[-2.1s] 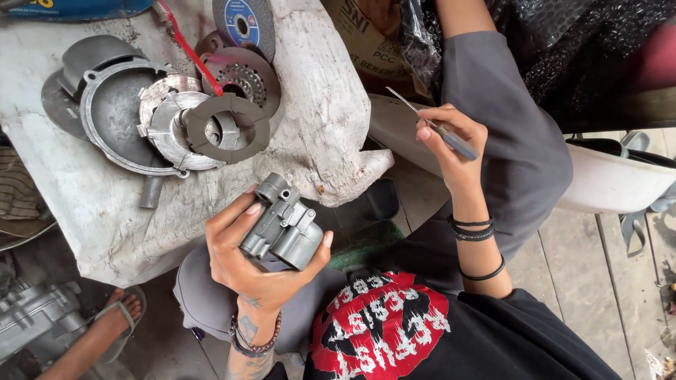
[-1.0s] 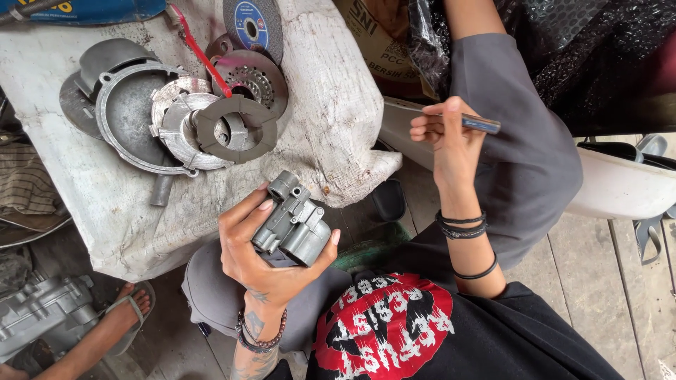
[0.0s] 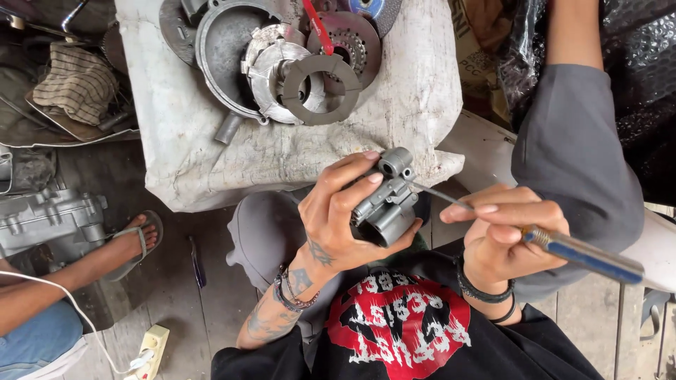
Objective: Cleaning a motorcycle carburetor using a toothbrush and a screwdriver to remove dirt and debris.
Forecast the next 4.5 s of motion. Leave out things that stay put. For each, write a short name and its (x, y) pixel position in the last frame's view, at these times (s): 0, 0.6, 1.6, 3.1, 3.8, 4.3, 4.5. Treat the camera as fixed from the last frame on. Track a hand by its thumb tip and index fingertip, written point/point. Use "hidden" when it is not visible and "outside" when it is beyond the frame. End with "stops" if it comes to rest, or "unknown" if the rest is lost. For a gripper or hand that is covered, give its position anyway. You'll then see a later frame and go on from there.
gray metal carburetor: (386, 201) (381, 205) (392, 201) (394, 197) (398, 196) stops
blue-handled screwdriver: (525, 232) (500, 260) (498, 264) (530, 262) (503, 266) (502, 265) (508, 263)
left hand: (421, 213)/(376, 180) (409, 213)/(375, 186) (408, 203)/(391, 182) (408, 201)/(396, 183) (411, 200)/(399, 182) (411, 204)/(401, 184) (416, 199)/(401, 182)
right hand: (511, 225)/(485, 209) (475, 259)/(476, 227) (474, 256)/(479, 231) (491, 252)/(489, 232) (479, 236)/(481, 230) (476, 247)/(483, 233) (484, 249)/(491, 229)

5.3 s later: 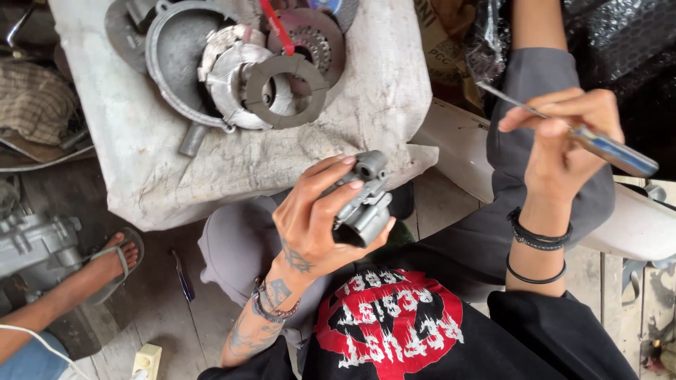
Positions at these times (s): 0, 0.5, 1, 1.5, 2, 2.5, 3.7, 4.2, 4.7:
gray metal carburetor: (362, 201) (371, 191) (372, 190) (373, 191) (374, 192) (387, 178) (401, 163) (411, 169) (379, 204)
blue-handled screwdriver: (570, 131) (504, 150) (505, 139) (476, 139) (517, 166) (465, 204) (446, 198) (453, 209) (452, 234)
left hand: (393, 212)/(358, 185) (402, 205)/(363, 175) (402, 205)/(365, 176) (404, 205)/(368, 177) (403, 205)/(369, 180) (425, 228)/(374, 157) (543, 309)/(613, 312) (437, 250)/(351, 135) (416, 238)/(359, 179)
right hand: (548, 125)/(512, 125) (480, 144)/(480, 147) (510, 132)/(495, 140) (469, 143)/(456, 150) (511, 172)/(496, 172) (428, 217)/(426, 170) (395, 211)/(424, 167) (424, 226)/(436, 167) (397, 250)/(415, 197)

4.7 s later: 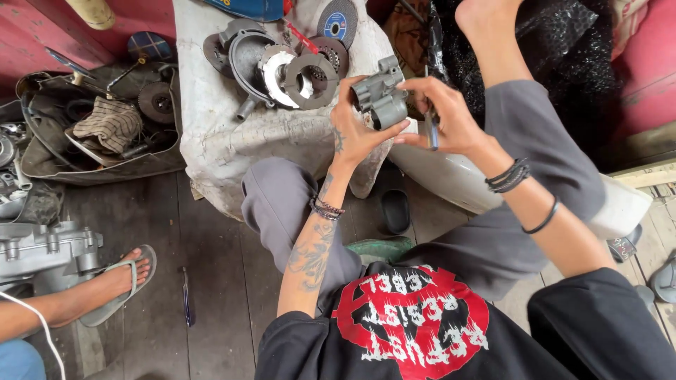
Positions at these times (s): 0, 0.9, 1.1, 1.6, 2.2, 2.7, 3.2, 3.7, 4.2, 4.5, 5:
gray metal carburetor: (380, 96) (331, 65) (339, 80) (363, 74) (345, 82) (349, 63) (350, 54) (328, 51) (345, 59) (347, 56) (350, 46)
blue-handled screwdriver: (430, 112) (427, 15) (457, 3) (547, 28) (457, 73) (422, 22) (451, 45) (479, 37) (448, 74) (452, 61) (453, 30)
left hand: (407, 120)/(367, 81) (316, 89)/(337, 35) (294, 82)/(342, 31) (332, 90)/(363, 6) (352, 108)/(342, 64) (373, 87)/(342, 55) (349, 66)/(346, 41) (312, 62)/(325, 30) (331, 76)/(348, 44) (345, 74)/(346, 40) (352, 58)/(345, 36)
right hand: (396, 138)/(403, 86) (399, 16)/(400, 17) (422, 8)/outside (521, 32)/(471, 48) (432, 79)/(409, 83) (411, 35)/(397, 61) (421, 48)/(415, 58) (472, 32)/(455, 42) (424, 76)/(404, 82) (423, 64)/(403, 72) (425, 29)/(406, 53)

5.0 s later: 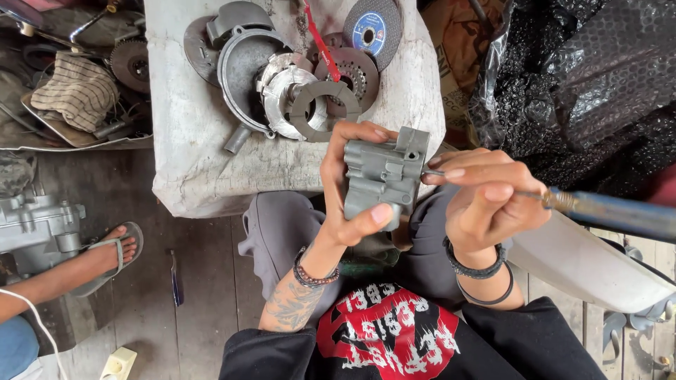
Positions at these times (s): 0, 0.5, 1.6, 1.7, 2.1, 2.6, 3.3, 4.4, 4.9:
gray metal carburetor: (384, 175) (381, 176) (375, 185) (374, 182) (376, 181) (334, 166) (226, 133) (282, 166) (301, 186)
blue-handled screwdriver: (544, 197) (539, 173) (525, 235) (524, 230) (536, 192) (613, 186) (349, 135) hidden hidden
pink-red toothbrush: (322, 44) (322, 44) (322, 44) (322, 44) (322, 44) (322, 44) (322, 44) (317, 35) (437, 42)
left hand: (384, 208)/(379, 143) (382, 207)/(367, 144) (361, 221)/(379, 146) (365, 223)/(377, 147) (382, 215)/(367, 149) (318, 209)/(320, 130) (168, 163)/(222, 87) (227, 171)/(265, 85) (290, 209)/(286, 135)
right hand: (503, 187)/(462, 178) (512, 171)/(469, 173) (483, 224)/(440, 196) (482, 221)/(440, 192) (495, 190)/(454, 172) (627, 205)/(580, 189) (352, 153)/(381, 156) (327, 42)/(321, 25) (439, 54)/(407, 54)

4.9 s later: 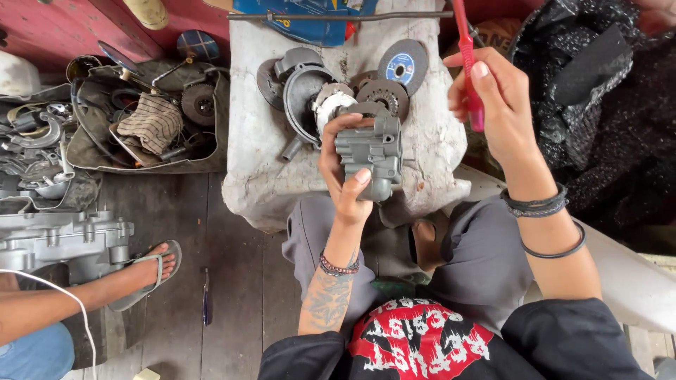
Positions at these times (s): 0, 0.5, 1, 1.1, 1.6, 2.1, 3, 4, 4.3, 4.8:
gray metal carburetor: (371, 156) (398, 207) (435, 178) (434, 174) (442, 170) (441, 150) (440, 179) (444, 186) stops
pink-red toothbrush: (468, 58) (541, 173) (558, 198) (540, 209) (498, 170) (487, 159) (497, 183) (521, 179) (576, 183) (530, 184)
left hand: (364, 171)/(360, 120) (391, 219)/(393, 170) (435, 187)/(429, 152) (437, 185)/(429, 151) (445, 178)/(437, 144) (453, 175)/(430, 124) (451, 215)/(437, 149) (457, 221)/(442, 160) stops
right hand: (471, 64)/(445, 69) (556, 171)/(509, 183) (551, 205)/(524, 188) (544, 208)/(510, 202) (498, 178)/(481, 177) (488, 173)/(476, 171) (491, 186)/(482, 190) (497, 182)/(499, 184) (541, 184)/(547, 188) (508, 188)/(511, 190)

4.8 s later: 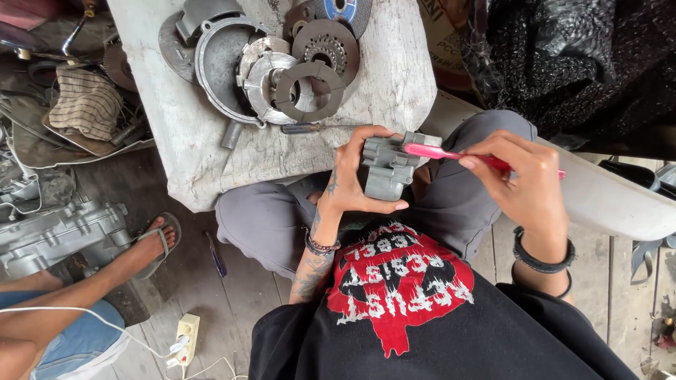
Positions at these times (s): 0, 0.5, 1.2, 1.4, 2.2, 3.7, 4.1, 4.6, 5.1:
pink-red toothbrush: (481, 161) (473, 162) (459, 164) (473, 175) (459, 165) (484, 182) (490, 175) (477, 170) (457, 170)
right hand: (463, 156)/(467, 157) (461, 158)/(463, 160) (434, 153)/(452, 161) (448, 161)/(465, 168) (437, 154)/(452, 162) (457, 176)/(463, 173) (461, 172)/(469, 170) (447, 170)/(458, 170) (431, 165)/(443, 168)

